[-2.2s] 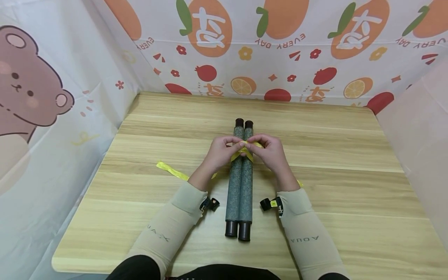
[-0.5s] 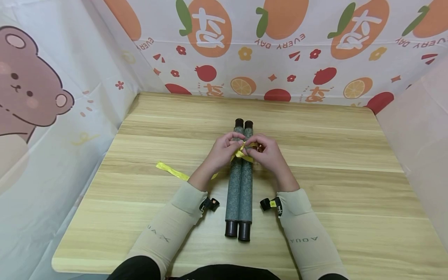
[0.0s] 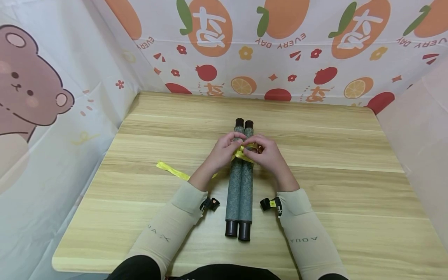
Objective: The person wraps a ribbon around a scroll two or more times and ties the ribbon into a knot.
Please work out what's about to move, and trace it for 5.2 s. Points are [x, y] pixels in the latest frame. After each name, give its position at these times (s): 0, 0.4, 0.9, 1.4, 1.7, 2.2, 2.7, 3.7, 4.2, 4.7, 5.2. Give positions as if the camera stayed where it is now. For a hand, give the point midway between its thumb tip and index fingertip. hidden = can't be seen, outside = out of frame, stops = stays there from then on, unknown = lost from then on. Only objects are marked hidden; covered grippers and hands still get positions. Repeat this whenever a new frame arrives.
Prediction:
left hand: [233, 139] [234, 139] [232, 141] [231, 141] [232, 141] [236, 146] [233, 152] [220, 152] [217, 155] [213, 155] [209, 155]
right hand: [232, 148] [232, 149] [236, 154] [237, 154] [254, 164] [271, 155] [271, 150] [258, 151] [249, 153] [250, 158] [252, 160]

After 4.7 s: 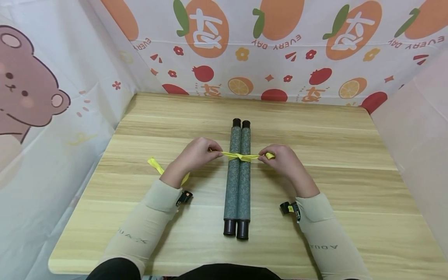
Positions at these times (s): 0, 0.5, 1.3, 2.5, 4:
left hand: [211, 155] [207, 155] [203, 157] [200, 159] [162, 147]
right hand: [247, 157] [249, 160] [255, 164] [256, 167] [290, 156]

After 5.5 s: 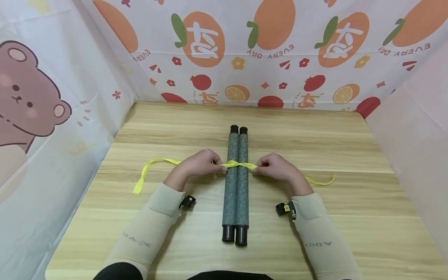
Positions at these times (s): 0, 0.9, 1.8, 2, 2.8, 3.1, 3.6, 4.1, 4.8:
yellow ribbon: [239, 164] [238, 163] [238, 158] [238, 157] [235, 155] [237, 157] [239, 159] [242, 160] [239, 158]
left hand: [209, 172] [219, 158] [226, 154] [227, 156] [228, 158] [227, 157] [231, 160] [230, 157] [227, 153]
right hand: [243, 173] [244, 161] [230, 157] [227, 158] [226, 159] [229, 157] [230, 156] [234, 154] [233, 153]

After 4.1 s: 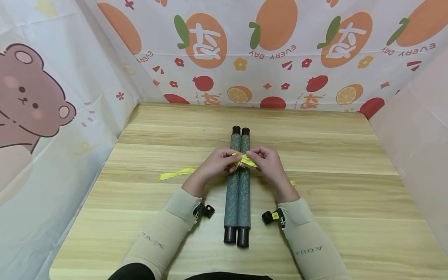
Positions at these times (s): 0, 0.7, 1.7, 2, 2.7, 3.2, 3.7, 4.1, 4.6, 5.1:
left hand: [232, 158] [229, 154] [228, 151] [228, 152] [229, 149] [230, 152] [233, 155] [232, 155] [228, 159] [224, 160]
right hand: [236, 154] [235, 154] [227, 163] [229, 164] [229, 155] [229, 157] [230, 155] [230, 156] [232, 153] [237, 157]

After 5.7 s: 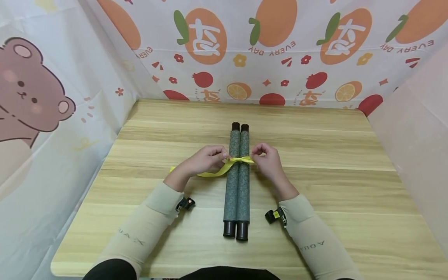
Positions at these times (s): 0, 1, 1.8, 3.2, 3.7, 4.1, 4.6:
left hand: [216, 159] [214, 165] [213, 168] [215, 165] [215, 157] [214, 176] unknown

